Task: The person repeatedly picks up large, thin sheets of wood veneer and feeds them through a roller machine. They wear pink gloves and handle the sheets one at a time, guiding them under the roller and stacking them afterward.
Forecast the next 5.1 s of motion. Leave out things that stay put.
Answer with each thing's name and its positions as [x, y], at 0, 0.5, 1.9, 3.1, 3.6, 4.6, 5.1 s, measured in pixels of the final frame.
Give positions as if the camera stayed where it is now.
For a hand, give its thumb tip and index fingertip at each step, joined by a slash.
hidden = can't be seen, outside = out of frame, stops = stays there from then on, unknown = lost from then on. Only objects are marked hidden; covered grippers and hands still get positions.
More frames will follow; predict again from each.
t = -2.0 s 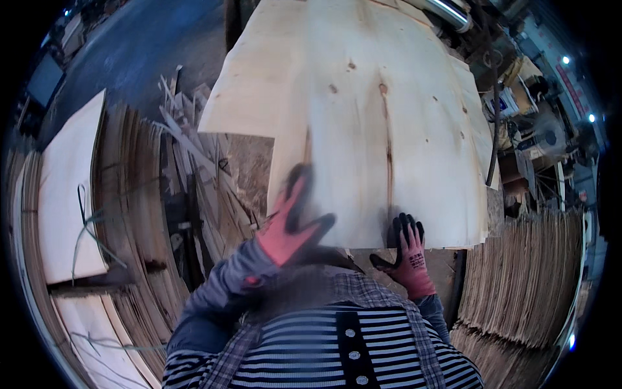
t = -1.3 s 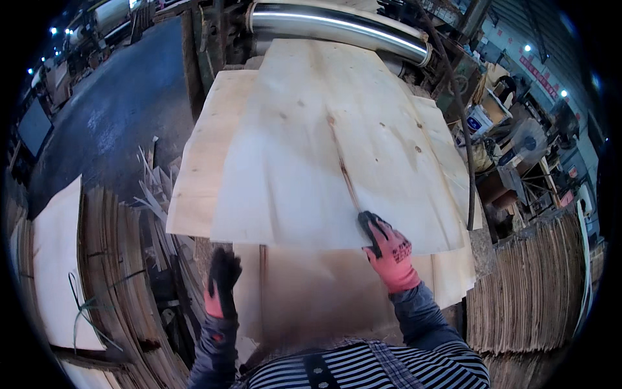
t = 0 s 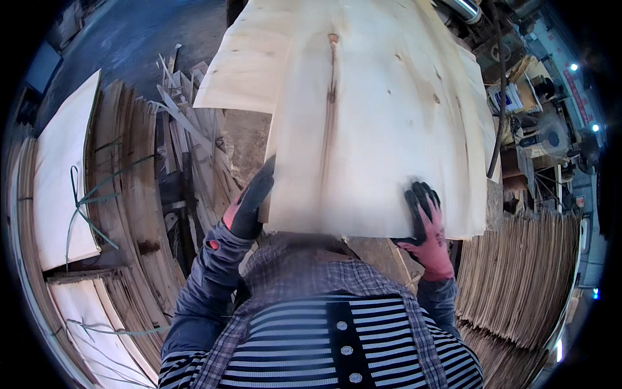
veneer sheet with a side streak: [364, 102] [403, 34] hidden hidden hidden hidden hidden
plain pale veneer sheet: hidden [363, 160] [376, 130] hidden hidden hidden hidden
veneer sheet with a reddish knot and streak: hidden hidden hidden [386, 94] [383, 142] [408, 70] [411, 106]
left hand: [277, 198]/[274, 162] [282, 193]/[275, 172] [315, 271]/[323, 209] [286, 180]/[285, 163] [309, 277]/[311, 237] [295, 214]/[289, 188] [281, 229]/[290, 211]
right hand: [397, 244]/[414, 201] [415, 125]/[424, 100] [444, 262]/[455, 244] [390, 217]/[399, 174] [414, 282]/[425, 261] [391, 214]/[391, 191] [379, 249]/[382, 227]

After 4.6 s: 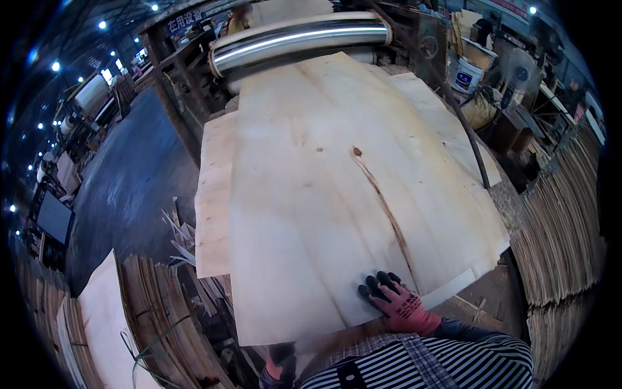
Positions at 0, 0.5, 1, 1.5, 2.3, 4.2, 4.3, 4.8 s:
veneer sheet with a reddish knot and streak: [335, 180] [346, 199] [338, 193] [348, 180] [334, 181] [340, 171] stops
long dark metal lever: [443, 86] [443, 86] [443, 86] [443, 86] [443, 86] [445, 68] [444, 67] [413, 57]
left hand: [295, 347]/[285, 328] [296, 355]/[294, 343] [288, 321]/[281, 315] [292, 315]/[283, 311] [295, 328]/[282, 323] [365, 311]/[348, 309] [366, 312]/[348, 310] [367, 306]/[348, 304]
right hand: [379, 316]/[371, 298] [385, 344]/[377, 328] outside unknown

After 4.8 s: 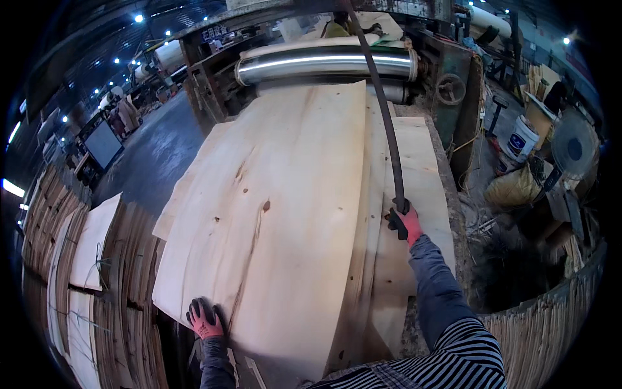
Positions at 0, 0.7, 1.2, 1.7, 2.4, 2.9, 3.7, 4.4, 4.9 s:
right hand: [394, 209]/[396, 200] [391, 211]/[396, 202] [390, 211]/[396, 202] [391, 211]/[396, 203] [390, 211]/[395, 203] [391, 210]/[398, 202] [400, 236]/[402, 229] [401, 242]/[408, 229] [401, 246]/[409, 233]

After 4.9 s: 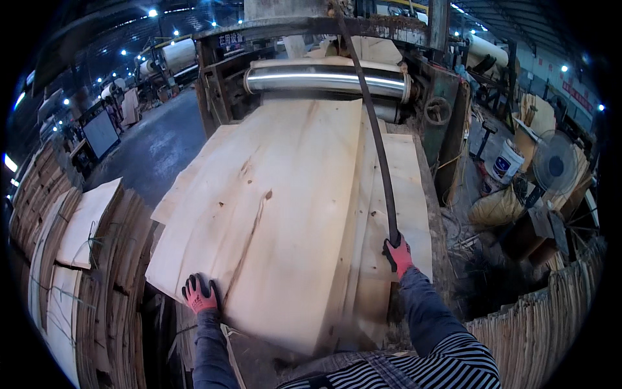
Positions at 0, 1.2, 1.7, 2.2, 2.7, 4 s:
veneer sheet with a reddish knot and streak: [275, 201] [275, 201] [270, 211] [262, 209] [248, 214] [288, 141]
long dark metal lever: [372, 117] [382, 136] [395, 145] stops
left hand: [210, 287]/[196, 277] [217, 289]/[203, 275] [215, 298]/[210, 279] [164, 275]/[156, 261] [158, 263]/[162, 261] [148, 257]/[154, 260]
right hand: [387, 241]/[395, 231] [392, 259]/[414, 243] unknown

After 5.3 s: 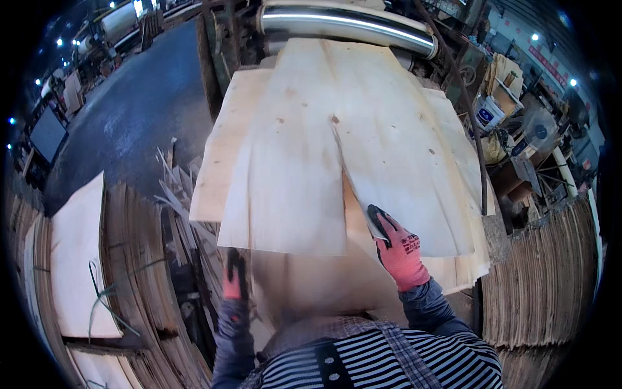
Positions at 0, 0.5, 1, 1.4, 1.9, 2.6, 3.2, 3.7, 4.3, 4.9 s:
veneer sheet with a central split: [340, 141] [352, 104] [351, 104] [344, 103] [355, 129] [347, 107] [372, 121] [366, 107] [372, 130] [377, 83]
left hand: [240, 266]/[232, 251] [271, 281]/[265, 268] [251, 269]/[245, 252] [252, 276]/[244, 256] [253, 275]/[248, 258] [254, 278]/[245, 263] [276, 208]/[284, 178] [282, 166]/[294, 151] [334, 220]/[348, 196] [346, 122]/[352, 110]
right hand: [378, 243]/[379, 215] [359, 164]/[360, 145] [363, 177]/[372, 153] [365, 152]/[362, 136] [343, 224]/[329, 198] [344, 170]/[332, 157] [408, 228]/[403, 208] [442, 186]/[438, 167] [460, 209]/[459, 191] [452, 146]/[452, 132]

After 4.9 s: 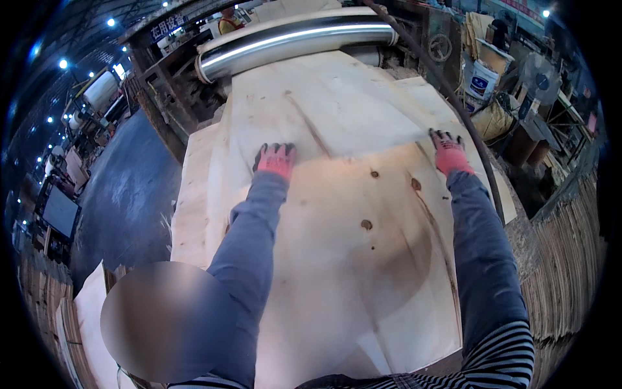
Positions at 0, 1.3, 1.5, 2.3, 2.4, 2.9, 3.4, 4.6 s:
veneer sheet with two side streaks: [345, 238] [277, 306] [247, 330] [283, 168] [292, 141] [231, 146] hidden hidden
veneer sheet with a dark crack: hidden hidden hidden [314, 320] [314, 320] [300, 262] [300, 274] [261, 231]
left hand: [288, 172]/[292, 154] [216, 350]/[211, 329] [188, 364]/[185, 335] [201, 316]/[203, 302] [231, 350]/[218, 334] [238, 351]/[230, 337] [226, 340]/[238, 333] [166, 284]/[165, 266]
right hand: [437, 154]/[432, 134] [356, 388]/[368, 361] [366, 385]/[376, 363] [361, 248]/[355, 221] [363, 209]/[360, 185] [336, 328]/[335, 302] [356, 380]/[361, 355] [340, 338]/[337, 311]

